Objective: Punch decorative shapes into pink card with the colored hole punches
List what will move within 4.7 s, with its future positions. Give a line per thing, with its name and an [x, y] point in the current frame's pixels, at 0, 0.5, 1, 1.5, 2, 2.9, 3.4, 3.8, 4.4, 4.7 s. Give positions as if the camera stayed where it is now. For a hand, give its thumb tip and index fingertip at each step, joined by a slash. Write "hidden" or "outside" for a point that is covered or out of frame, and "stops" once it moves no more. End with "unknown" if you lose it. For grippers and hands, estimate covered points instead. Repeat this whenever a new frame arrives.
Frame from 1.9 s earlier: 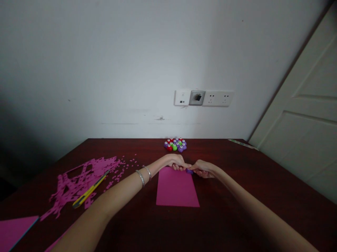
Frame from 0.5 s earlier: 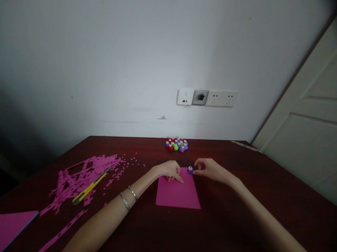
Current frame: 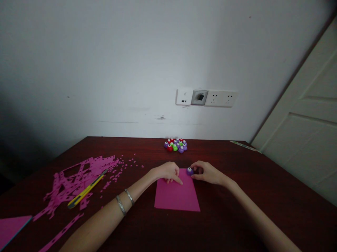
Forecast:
purple hole punch: [190, 172] [190, 172] [196, 169] stops
red hole punch: [170, 148] [170, 148] [170, 148] [170, 148] [170, 148] [170, 148] [170, 148] [171, 147] [176, 151] [177, 153]
left hand: [184, 185]/[175, 180] [184, 185]/[175, 180] [184, 185]/[175, 180] [184, 186]/[175, 180] [184, 185]/[176, 181] [171, 152]/[166, 149] [171, 151]/[167, 150] [172, 150]/[169, 151] [177, 155]/[173, 156] [176, 157]/[175, 156]
right hand: [192, 176]/[191, 170] [192, 175]/[192, 172] [199, 171]/[198, 169] [202, 171]/[200, 168] [212, 166]/[210, 166] [212, 165]/[210, 166] [212, 165]/[210, 166] [212, 164]/[210, 166] [212, 165]/[210, 166] [212, 158]/[209, 159]

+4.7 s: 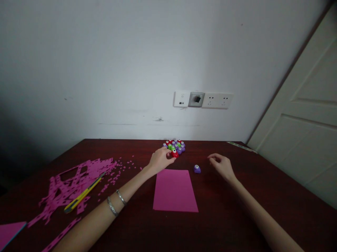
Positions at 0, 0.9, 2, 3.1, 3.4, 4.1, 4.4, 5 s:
red hole punch: [175, 154] [183, 161] [197, 167] [197, 174] [196, 175] [195, 175] [195, 175] [192, 176]
left hand: [175, 158]/[173, 157] [181, 166]/[180, 162] [171, 187]/[168, 172] [168, 170]/[168, 171] stops
right hand: [210, 159]/[207, 159] [182, 164]/[183, 164] [196, 168]/[196, 169] [195, 175]/[196, 177] [195, 176]/[195, 176] [194, 176]/[194, 174] [194, 176]/[195, 174] [193, 177]/[192, 175]

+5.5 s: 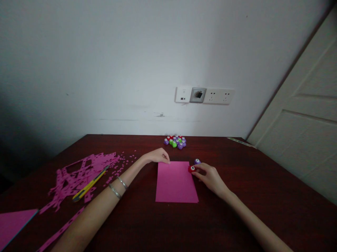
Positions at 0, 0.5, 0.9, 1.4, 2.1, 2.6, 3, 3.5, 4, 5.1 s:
left hand: [170, 164]/[170, 164] [171, 166]/[170, 166] [183, 185]/[180, 162] [182, 195]/[181, 165] [185, 180]/[182, 160] [184, 160]/[180, 168] [193, 165]/[185, 173] [194, 171]/[185, 176] [196, 171]/[185, 178] [195, 167]/[184, 178]
right hand: [193, 172]/[191, 169] [191, 174]/[189, 172] [192, 176]/[190, 170] [193, 176]/[189, 173] [193, 173]/[194, 172] [188, 165]/[197, 179] [187, 168]/[197, 180] [187, 170]/[196, 178] [188, 171]/[197, 177] [187, 168]/[198, 179]

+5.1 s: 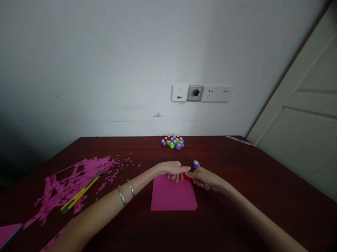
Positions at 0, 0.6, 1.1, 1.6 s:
left hand: [193, 170]/[182, 182] [182, 188]/[177, 179] stops
right hand: [184, 171]/[197, 183] [187, 173]/[198, 183] [189, 180]/[186, 172] [188, 179]/[186, 176]

